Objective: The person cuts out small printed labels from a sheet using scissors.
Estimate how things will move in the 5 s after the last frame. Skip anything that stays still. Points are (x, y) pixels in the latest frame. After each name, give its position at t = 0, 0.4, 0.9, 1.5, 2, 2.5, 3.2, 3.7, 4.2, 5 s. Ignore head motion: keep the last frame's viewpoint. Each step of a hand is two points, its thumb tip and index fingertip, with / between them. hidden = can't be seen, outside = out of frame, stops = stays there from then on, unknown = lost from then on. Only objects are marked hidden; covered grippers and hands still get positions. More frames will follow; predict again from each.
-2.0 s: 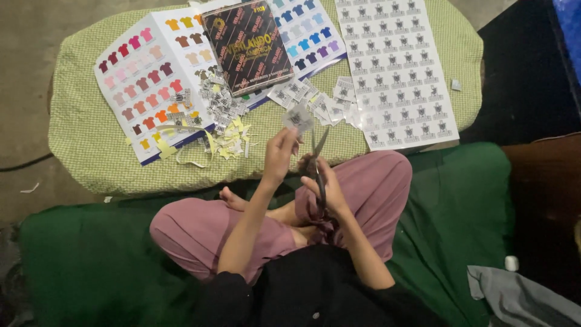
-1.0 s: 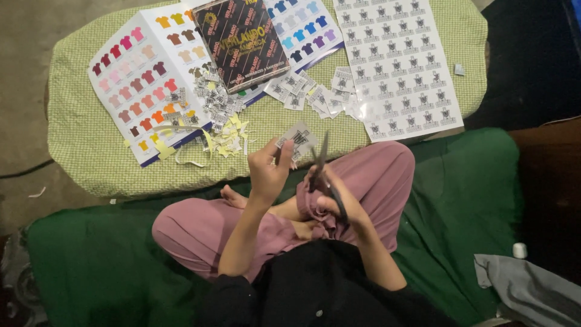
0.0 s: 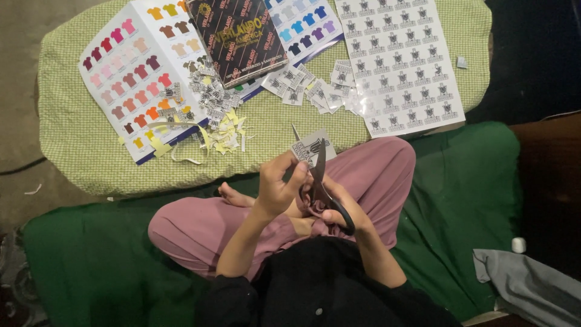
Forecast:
large black-handled scissors: (318, 183) (318, 184) (317, 186) (318, 189) (320, 194) (320, 198) (320, 199) (319, 198) (320, 197) (311, 175)
small printed label: (313, 149) (313, 152) (314, 156) (314, 159) (317, 165) (318, 169) (319, 170) (319, 172) (319, 170) (306, 146)
left hand: (309, 164)/(303, 178) (309, 166)/(305, 180) (310, 169)/(305, 178) (307, 169)/(304, 186) (309, 178)/(304, 189) (308, 180)/(299, 193) (309, 181)/(301, 196) (308, 183)/(299, 196) (311, 183)/(303, 196) (300, 157)/(297, 176)
right hand: (323, 220)/(303, 179) (323, 224)/(301, 194) (321, 225)/(304, 200) (330, 225)/(303, 189) (332, 233)/(307, 204) (331, 231)/(308, 209) (342, 234)/(309, 210) (349, 239)/(308, 210) (347, 237)/(310, 210) (338, 209)/(297, 174)

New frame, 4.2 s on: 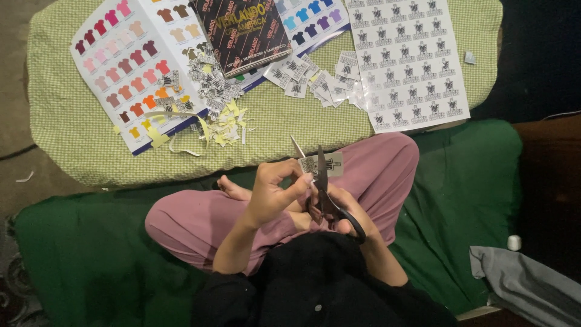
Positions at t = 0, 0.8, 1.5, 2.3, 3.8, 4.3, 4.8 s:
large black-handled scissors: (322, 193) (313, 169) (314, 171) (314, 175) (334, 150) (311, 178) (312, 178)
small printed label: (322, 165) (310, 140) (304, 144) (303, 154) (301, 145) (308, 148) (311, 150)
left hand: (314, 179)/(305, 192) (304, 151)/(300, 170) (305, 153)/(301, 156) (307, 157)/(309, 160) (301, 153)/(297, 168) (303, 157)/(292, 173) (310, 158)/(298, 174)
right hand: (349, 235)/(311, 205) (340, 205)/(299, 167) (330, 212)/(300, 180) (336, 212)/(296, 173) (324, 193)/(317, 151) (307, 218)/(298, 189) (308, 218)/(296, 185)

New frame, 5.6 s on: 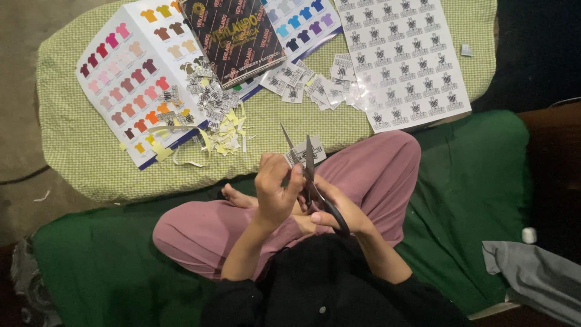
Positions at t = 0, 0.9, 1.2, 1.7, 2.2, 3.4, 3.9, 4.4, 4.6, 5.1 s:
small printed label: (305, 153) (305, 154) (305, 155) (304, 156) (304, 156) (300, 158) (299, 158) (299, 162) stops
left hand: (302, 163)/(295, 180) (303, 162)/(295, 182) (301, 163)/(292, 184) (302, 164)/(295, 185) (300, 163)/(295, 186) (294, 170)/(292, 161) (304, 170)/(304, 171) (302, 164)/(304, 173) (299, 162)/(302, 172) (296, 167)/(299, 176)

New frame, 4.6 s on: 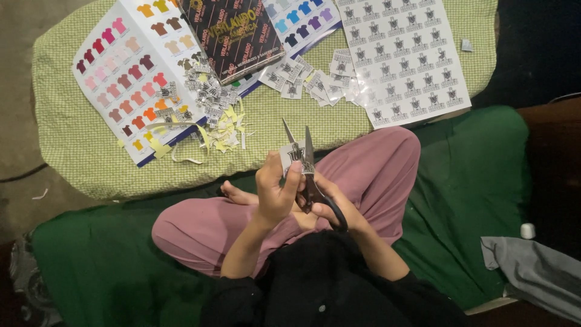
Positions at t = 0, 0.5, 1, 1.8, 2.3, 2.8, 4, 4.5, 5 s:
large black-handled scissors: (310, 178) (308, 179) (307, 180) (306, 179) (308, 177) (305, 175) (350, 140) (318, 149) (304, 172)
left hand: (298, 159)/(301, 169) (295, 164)/(298, 173) (294, 166)/(297, 169) (293, 164)/(297, 172) (300, 169)/(300, 173) (298, 160)/(299, 170) (303, 154)/(295, 166) (285, 139)/(292, 162) (292, 145)/(289, 167)
right hand: (312, 208)/(296, 188) (309, 210)/(297, 192) (311, 212)/(296, 190) (302, 211)/(291, 191) (306, 206)/(296, 191) (291, 198)/(294, 168) (317, 167)/(330, 143) (295, 183)/(305, 163) (300, 203)/(291, 179)

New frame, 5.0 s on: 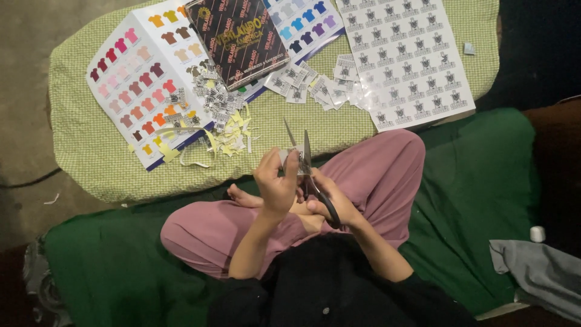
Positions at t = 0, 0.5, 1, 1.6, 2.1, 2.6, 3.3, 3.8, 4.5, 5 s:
large black-handled scissors: (307, 176) (306, 176) (306, 175) (306, 177) (307, 176) (307, 175) (305, 174) (301, 172) (319, 143) (300, 171)
left hand: (295, 149)/(292, 171) (297, 151)/(295, 170) (297, 152)/(294, 169) (299, 152)/(294, 168) (300, 153)/(292, 172) (301, 153)/(293, 175) (297, 153)/(293, 175) (293, 149)/(283, 175) (290, 138)/(291, 160) (292, 141)/(285, 168)
right hand: (303, 207)/(294, 183) (310, 209)/(299, 167) (309, 209)/(294, 166) (310, 211)/(293, 168) (315, 212)/(291, 175) (312, 209)/(286, 176) (311, 212)/(285, 182) (312, 205)/(292, 186) (296, 168)/(305, 150) (292, 199)/(289, 179)

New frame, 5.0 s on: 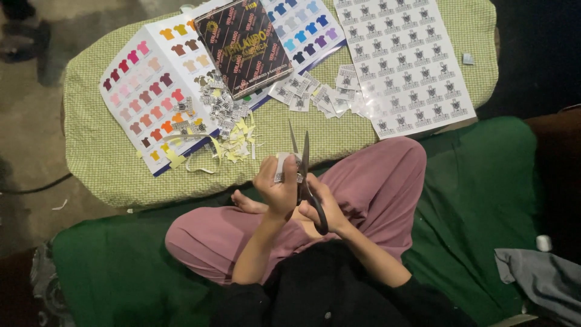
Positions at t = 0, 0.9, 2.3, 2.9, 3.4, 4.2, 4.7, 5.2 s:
large black-handled scissors: (302, 179) (304, 180) (339, 141) (328, 152) (311, 169) stops
small printed label: (288, 169) (291, 172) (304, 176) (290, 146) (290, 156) stops
left hand: (293, 150)/(287, 176) (299, 156)/(292, 178) (320, 177)/(299, 180) (292, 151)/(296, 163) (296, 159)/(296, 163) (296, 160)/(295, 170) stops
right hand: (294, 206)/(292, 188) (296, 211)/(293, 192) (310, 164)/(323, 143) (323, 183)/(310, 159) (319, 206)/(307, 188) (327, 209)/(304, 190) stops

